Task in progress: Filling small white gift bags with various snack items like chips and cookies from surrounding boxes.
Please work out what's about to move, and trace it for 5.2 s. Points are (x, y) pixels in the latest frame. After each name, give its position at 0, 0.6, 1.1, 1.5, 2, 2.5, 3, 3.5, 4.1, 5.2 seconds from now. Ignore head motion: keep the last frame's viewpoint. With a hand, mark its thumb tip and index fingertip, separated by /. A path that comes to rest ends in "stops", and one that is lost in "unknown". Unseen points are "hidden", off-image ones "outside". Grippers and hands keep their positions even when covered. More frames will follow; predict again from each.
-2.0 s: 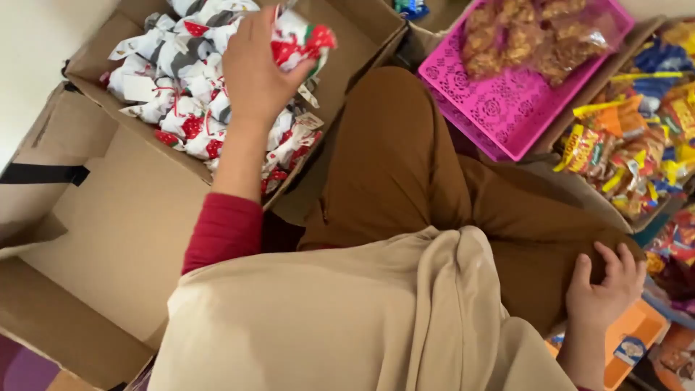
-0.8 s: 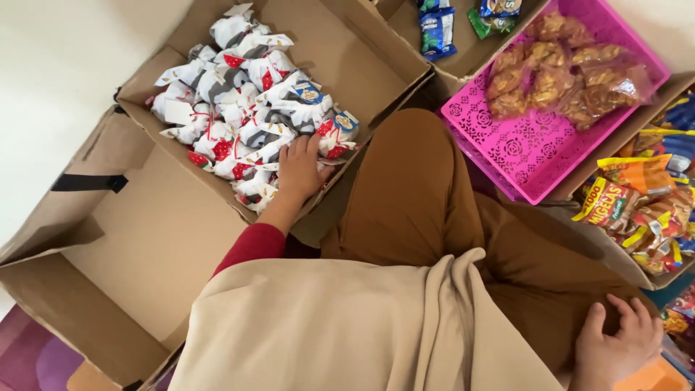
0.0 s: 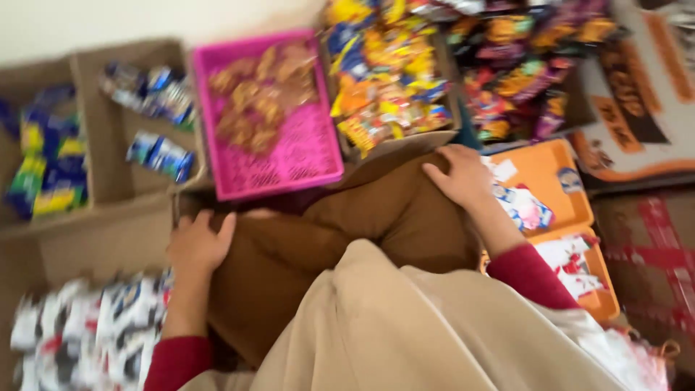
white gift bag with gray penguin print: hidden (542, 279) (542, 279) (541, 278) (543, 272) (480, 264) (473, 265) (469, 288) (501, 305) (498, 294)
left hand: (236, 216)/(212, 215) (277, 192)/(256, 185) (248, 174)/(221, 170) (241, 194)/(219, 199) (375, 217)/(373, 213) (475, 247)/(473, 242) (487, 255)/(466, 252) (471, 278)/(454, 264) (475, 287)/(487, 277) (475, 305)/(494, 299)
right hand: (426, 165)/(436, 152) (471, 246)/(470, 239) (501, 293)/(518, 274) (513, 293)/(525, 280) (541, 277)/(544, 273) (469, 308)/(464, 296) (514, 271)/(511, 273) (469, 302)/(483, 272) (515, 297)/(526, 279) (522, 263)/(545, 240)

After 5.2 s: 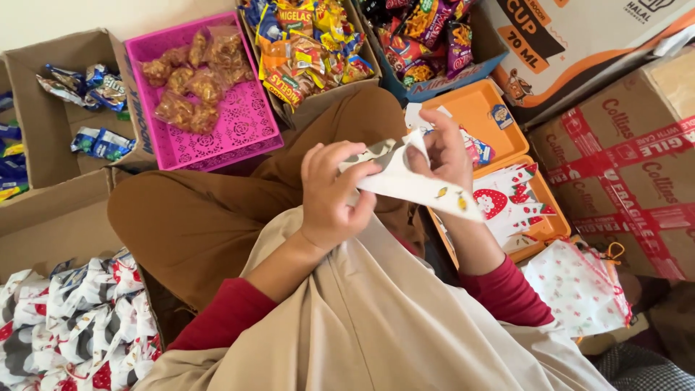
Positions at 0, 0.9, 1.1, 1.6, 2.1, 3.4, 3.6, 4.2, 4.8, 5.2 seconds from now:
white gift bag with gray penguin print: (393, 174) (387, 192) (381, 193) (390, 200) (388, 180) (379, 173) (386, 166) (373, 159) (241, 138) (155, 133)
left hand: (368, 183)/(378, 168) (375, 178)/(376, 171) (351, 165)/(355, 178) (385, 179)/(369, 142) (399, 195)/(393, 168) (337, 161)/(332, 125) (348, 164)/(358, 148) (377, 176)/(370, 156) (218, 141)/(211, 140) (135, 144)/(127, 147)
right hand: (416, 148)/(427, 116) (392, 170)/(391, 157) (399, 166)/(392, 163) (404, 167)/(399, 137) (411, 153)/(409, 132) (372, 185)/(378, 145) (384, 176)/(388, 143) (391, 162)/(379, 150) (294, 180)/(277, 164) (243, 139)/(234, 137)

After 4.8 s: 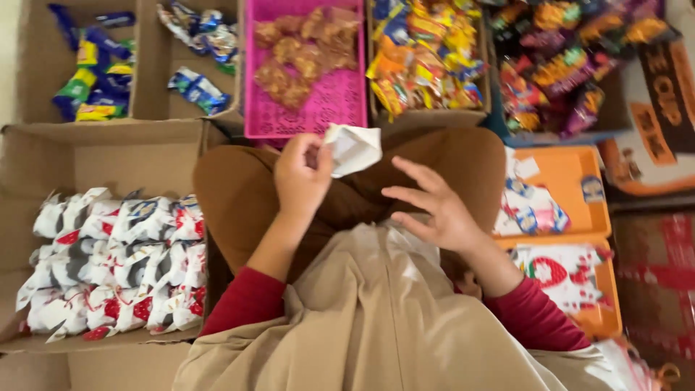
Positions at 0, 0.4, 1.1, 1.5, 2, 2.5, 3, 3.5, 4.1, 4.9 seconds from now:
white gift bag with gray penguin print: (352, 150) (263, 109) (261, 88) (266, 88) (307, 102) (467, 225) (476, 235) (471, 237) (470, 249) (467, 241)
clear packet of golden-brown snacks: (308, 62) (308, 62) (296, 67) (333, 64) (397, 119) (511, 214) (502, 245) (474, 236) (471, 237) (468, 237)
left hand: (329, 145)/(324, 143) (242, 115)/(234, 115) (244, 98)/(238, 99) (249, 93)/(242, 95) (287, 108)/(282, 106) (459, 208)/(453, 208) (472, 226)/(467, 224) (467, 227)/(464, 228) (467, 237)/(465, 238) (467, 233)/(464, 233)
right hand: (394, 212)/(384, 192) (337, 138)/(330, 133) (292, 86)/(309, 57) (325, 78)/(336, 67) (400, 128)/(405, 109) (501, 219)/(526, 190) (505, 245)/(511, 230) (489, 235)/(484, 231) (481, 243)/(475, 239) (486, 245)/(468, 229)

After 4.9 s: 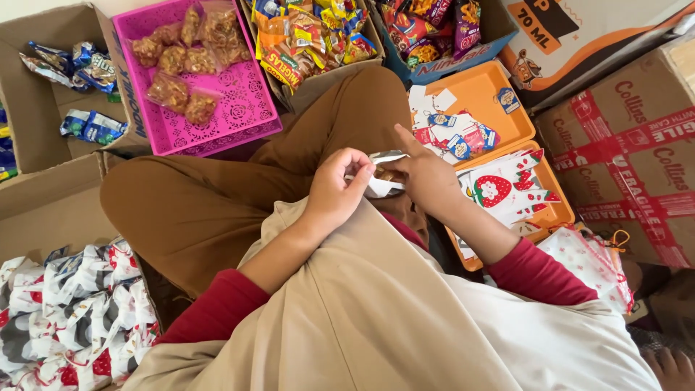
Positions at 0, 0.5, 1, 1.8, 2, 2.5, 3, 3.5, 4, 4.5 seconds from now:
white gift bag with gray penguin print: (382, 176) (341, 120) (269, 114) (259, 89) (267, 93) (246, 93) (233, 89) (363, 107) (397, 167) (375, 150)
clear packet of golden-brown snacks: (386, 174) (338, 120) (268, 115) (258, 88) (267, 92) (237, 87) hidden hidden hidden hidden
blue and white snack packet: (104, 129) (104, 129) (104, 129) (117, 125) (77, 57) (150, 47) (179, 62) (340, 107) (350, 127) (358, 144)
left hand: (372, 165)/(370, 167) (295, 121)/(302, 120) (152, 147)/(156, 144) (121, 135)/(106, 134) (90, 78)/(59, 70) (173, 76)/(157, 55) (201, 89)/(190, 69) (332, 121)/(339, 85) (373, 161)/(377, 146) (361, 144)/(361, 133)
right hand: (406, 175)/(386, 167) (409, 110)/(373, 100) (276, 86)/(243, 99) (271, 57)/(247, 68) (279, 59)/(256, 66) (262, 58)/(232, 63) (261, 71)/(235, 70) (402, 107)/(395, 104) (422, 186)/(411, 182) (457, 145)/(428, 124)

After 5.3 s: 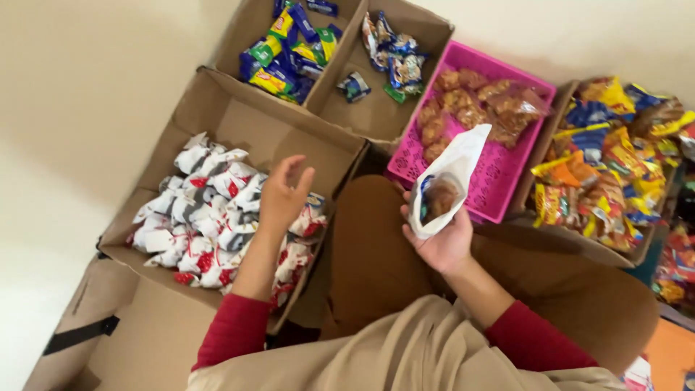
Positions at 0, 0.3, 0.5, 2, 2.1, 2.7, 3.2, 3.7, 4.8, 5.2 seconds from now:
white gift bag with gray penguin print: (443, 195) (420, 185) (421, 187) (620, 377) outside outside (591, 369) outside outside outside
clear packet of golden-brown snacks: (442, 199) (420, 189) (417, 190) hidden hidden hidden hidden hidden hidden hidden
blue and white snack packet: (426, 190) hidden hidden hidden hidden hidden (596, 357) outside outside outside
yellow and green snack packet: (270, 83) (270, 83) hidden hidden (600, 371) (613, 383) (577, 358) outside outside outside
left hand: (311, 170)/(303, 156) (278, 80)/(280, 70) (280, 79)/(283, 80) (631, 389)/(631, 368) outside/(625, 380) outside (560, 336)/(554, 334) outside outside outside
right hand: (455, 194)/(418, 192) (427, 177)/(395, 176) (423, 176)/(395, 175) outside/(637, 372) outside (565, 378)/(606, 364) (559, 372)/(582, 360) (569, 379)/(619, 371) outside/(625, 379) (611, 378)/outside

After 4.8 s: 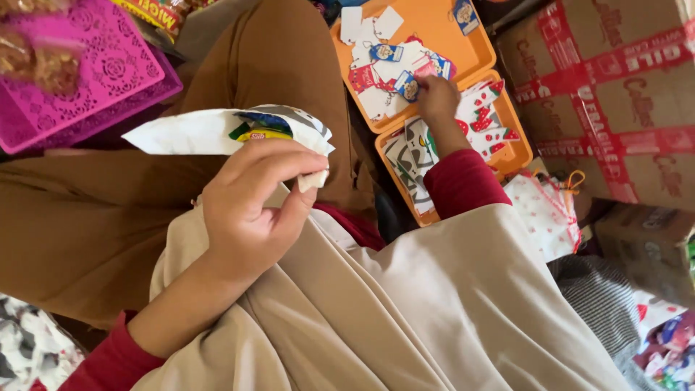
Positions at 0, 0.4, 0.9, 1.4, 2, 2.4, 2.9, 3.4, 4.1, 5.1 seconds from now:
white gift bag with gray penguin print: (266, 133) (253, 130) (256, 144) (241, 172) (229, 167) (241, 165) (251, 155) (292, 146) (288, 166) (298, 166)
blue and white snack packet: (264, 119) (254, 117) (258, 132) (243, 164) (237, 160) (241, 153) (246, 146) hidden hidden hidden
yellow and green snack packet: (262, 135) (250, 133) (247, 148) (241, 178) (231, 176) (240, 168) (250, 160) hidden hidden hidden
small blue and white gift tag: (407, 86) (402, 81) (409, 133) (300, 246) (265, 254) (240, 260) (213, 267) (271, 213) hidden (312, 171)
left hand: (303, 168)/(321, 164) (298, 169)/(315, 163) (309, 173)/(319, 169) (311, 198)/(313, 203) (316, 219)/(305, 197) (317, 182)/(319, 165) (290, 210)/(292, 194) (254, 145)/(277, 130) (303, 144)/(296, 135) (245, 119)/(250, 130)
right hand: (424, 86)/(414, 78) (407, 89)/(418, 96) (410, 114)/(415, 106) (354, 191)/(326, 188) (330, 195)/(323, 196) (339, 186)/(347, 187) (354, 159)/(372, 114) (334, 119)/(323, 126) (300, 160)/(281, 120) (342, 205)/(347, 201)

